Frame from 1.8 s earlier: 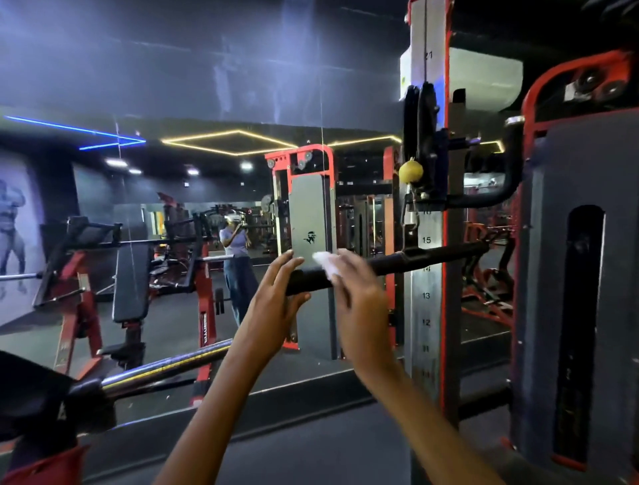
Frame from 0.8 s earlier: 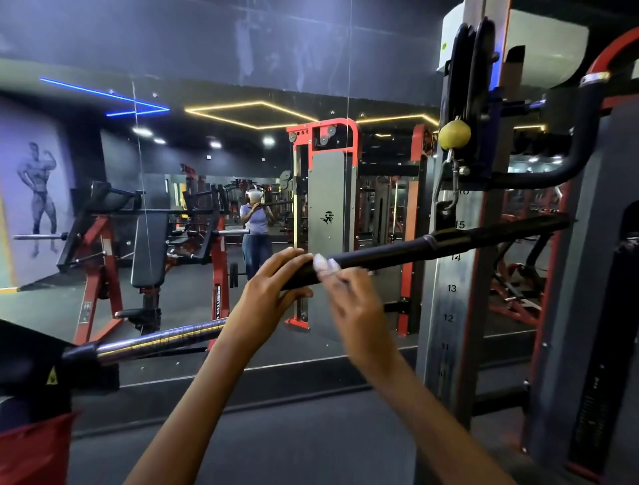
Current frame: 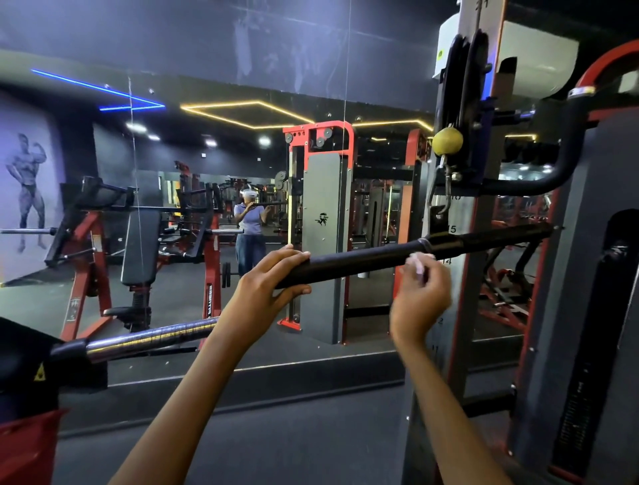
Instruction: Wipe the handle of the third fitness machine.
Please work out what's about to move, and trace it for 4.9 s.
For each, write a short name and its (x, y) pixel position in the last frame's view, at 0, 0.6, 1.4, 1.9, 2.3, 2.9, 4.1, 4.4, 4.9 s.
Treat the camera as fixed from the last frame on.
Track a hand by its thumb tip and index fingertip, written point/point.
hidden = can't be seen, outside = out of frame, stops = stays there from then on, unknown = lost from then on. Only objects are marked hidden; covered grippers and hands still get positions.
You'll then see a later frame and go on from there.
white cleaning wipe: (416, 264) (309, 255) (381, 244) (344, 252) (361, 244) (321, 252) (407, 262) (328, 267) (326, 251)
left hand: (305, 287)/(305, 252) (300, 289)/(299, 255) (306, 278)/(304, 260) (301, 273)/(303, 257) (300, 272)/(302, 258) (296, 272)/(301, 258) (285, 263)/(293, 253) (287, 264)/(292, 254) (290, 277)/(294, 266)
right hand: (396, 266)/(402, 259) (333, 276)/(322, 256) (380, 264)/(372, 251) (354, 278)/(346, 255) (374, 263)/(367, 247) (330, 282)/(318, 262) (395, 267)/(403, 263) (331, 276)/(332, 260) (329, 277)/(321, 260)

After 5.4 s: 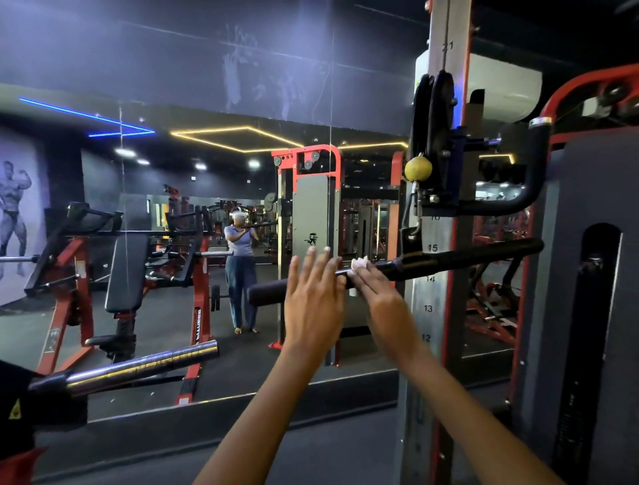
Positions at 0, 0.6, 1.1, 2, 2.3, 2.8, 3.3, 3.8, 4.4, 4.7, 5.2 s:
white cleaning wipe: (359, 264) (465, 247) (467, 248) (437, 243) (471, 241) (465, 240) (496, 238) (499, 238) (482, 241) (492, 258) (480, 257)
black straight cable bar handle: (414, 265) (408, 265) (398, 264) (390, 263) (388, 262) (386, 262) (387, 263) (383, 262) (383, 262) (379, 262) (388, 263)
left hand: (343, 273)/(337, 256) (380, 268)/(371, 256) (367, 266)/(362, 256) (360, 270)/(351, 256) (359, 270)/(350, 256) (358, 269)/(348, 257) (358, 273)/(349, 258) (355, 272)/(347, 258) (354, 270)/(345, 257) (351, 270)/(343, 257) (362, 276)/(352, 261)
right hand: (379, 289)/(364, 266) (461, 273)/(451, 251) (460, 269)/(453, 247) (436, 267)/(426, 249) (487, 263)/(481, 246) (481, 253)/(472, 241) (510, 256)/(502, 240) (500, 251)/(494, 243) (469, 250)/(465, 254) (491, 265)/(485, 266) (485, 255)/(493, 250)

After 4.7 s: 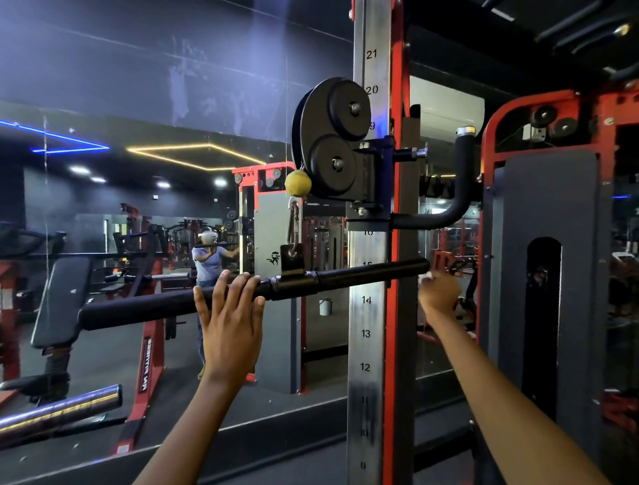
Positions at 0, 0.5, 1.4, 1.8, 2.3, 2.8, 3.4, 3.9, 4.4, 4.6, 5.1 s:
white cleaning wipe: (425, 276) (409, 276) (349, 276) (380, 257) (344, 265) (300, 275) (328, 269) (318, 268) (433, 264) (427, 287) (440, 273)
black straight cable bar handle: (294, 285) (304, 286) (310, 287) (297, 286) (294, 284) (291, 283) (294, 284) (294, 284) (300, 288) (299, 288) (312, 288)
left hand: (257, 296)/(252, 280) (270, 304)/(264, 285) (274, 305)/(266, 286) (260, 299)/(255, 282) (254, 282)/(248, 275) (253, 286)/(250, 279) (254, 287)/(251, 281) (256, 288)/(252, 282) (258, 290)/(254, 282) (257, 291)/(253, 283) (270, 297)/(266, 288)
right hand: (425, 284)/(419, 285) (415, 274)/(421, 267) (353, 288)/(350, 273) (380, 273)/(377, 262) (345, 277)/(340, 267) (306, 289)/(300, 282) (325, 272)/(325, 271) (330, 273)/(322, 262) (437, 276)/(435, 272) (422, 288)/(423, 288) (429, 272)/(434, 266)

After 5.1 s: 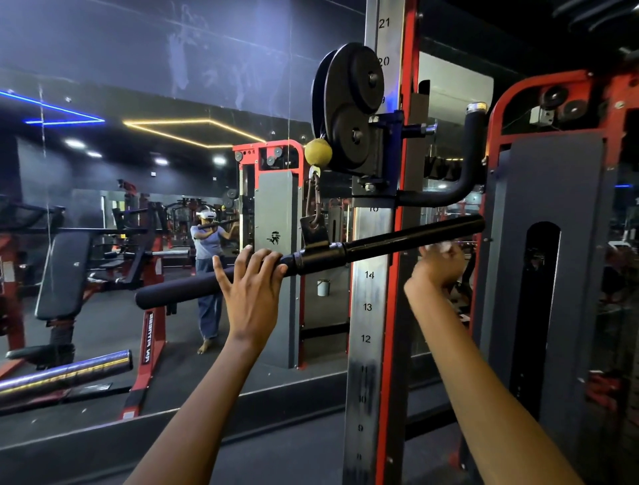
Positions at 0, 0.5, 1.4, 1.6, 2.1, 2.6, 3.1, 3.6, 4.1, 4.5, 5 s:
white cleaning wipe: (444, 247) (424, 247) (392, 231) (361, 232) (350, 241) (276, 250) (198, 262) (197, 274) (272, 256) (223, 278) (253, 258)
black straight cable bar handle: (319, 258) (325, 258) (320, 257) (318, 257) (314, 258) (315, 256) (310, 253) (301, 253) (307, 253) (304, 256) (302, 254)
left hand: (279, 265)/(274, 258) (284, 264)/(279, 257) (281, 267)/(276, 258) (280, 266)/(275, 257) (271, 266)/(270, 252) (193, 271)/(187, 260) (165, 279)/(169, 268) (168, 309)/(171, 283) (177, 322)/(179, 292) (168, 313)/(175, 288) (165, 312)/(171, 288)
right hand: (433, 246)/(439, 240) (412, 252)/(416, 245) (378, 248)/(376, 237) (374, 243)/(371, 232) (358, 244)/(354, 235) (272, 274)/(272, 255) (203, 293)/(199, 275) (234, 278)/(227, 270) (276, 272)/(275, 263) (225, 301)/(226, 286) (274, 267)/(272, 260)

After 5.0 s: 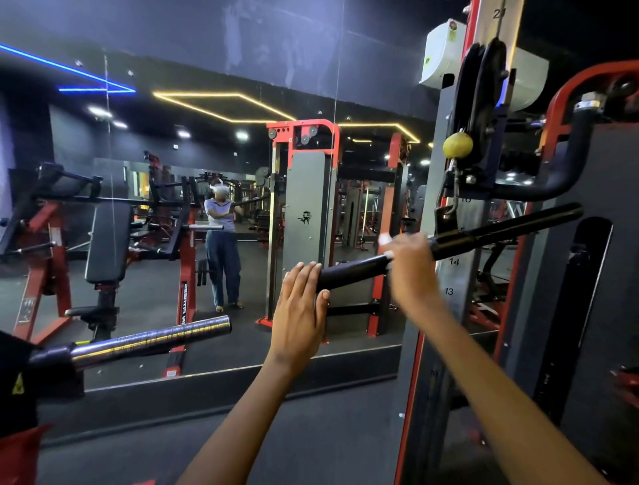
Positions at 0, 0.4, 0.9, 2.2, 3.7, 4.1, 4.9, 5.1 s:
white cleaning wipe: (385, 243) (416, 271) (417, 268) (333, 255) outside outside (593, 99) (567, 142)
black straight cable bar handle: (449, 243) (451, 244) (446, 244) (447, 244) (514, 237) stops
left hand: (324, 286)/(316, 265) (325, 277)/(316, 261) (316, 275)/(309, 256) (315, 277)/(302, 250) outside outside (518, 132)/(510, 107) (516, 144)/(506, 116)
right hand: (409, 252)/(402, 245) (427, 277)/(431, 266) (414, 267)/(428, 261) (355, 267)/(349, 254) outside outside (605, 99)/(596, 87) (565, 166)/(565, 149)

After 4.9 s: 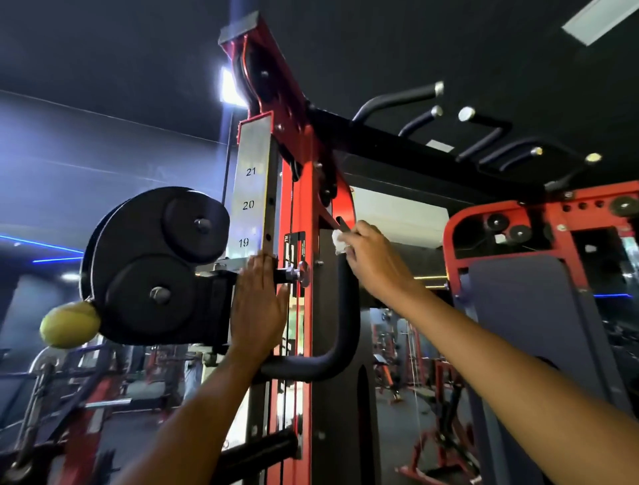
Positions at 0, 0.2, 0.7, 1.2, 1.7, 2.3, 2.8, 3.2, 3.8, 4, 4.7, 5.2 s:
white cleaning wipe: (340, 241) (333, 292) (328, 303) (328, 338) (341, 299) (356, 252) (340, 280) (340, 267) (346, 258) (334, 342) (331, 257) (333, 251)
left hand: (282, 284)/(268, 255) (283, 299)/(266, 266) (281, 305)/(266, 279) (285, 300)/(264, 270) (285, 299)/(261, 266) stops
right hand: (349, 240)/(340, 229) (342, 325)/(333, 301) (349, 340)/(336, 321) (341, 359)/(333, 346) (355, 355)/(344, 339) (365, 274)/(361, 256) (359, 269)/(350, 255) (361, 271)/(348, 260) (357, 272)/(346, 258) (345, 361)/(336, 353) (343, 273)/(334, 259) (341, 257)/(333, 247)

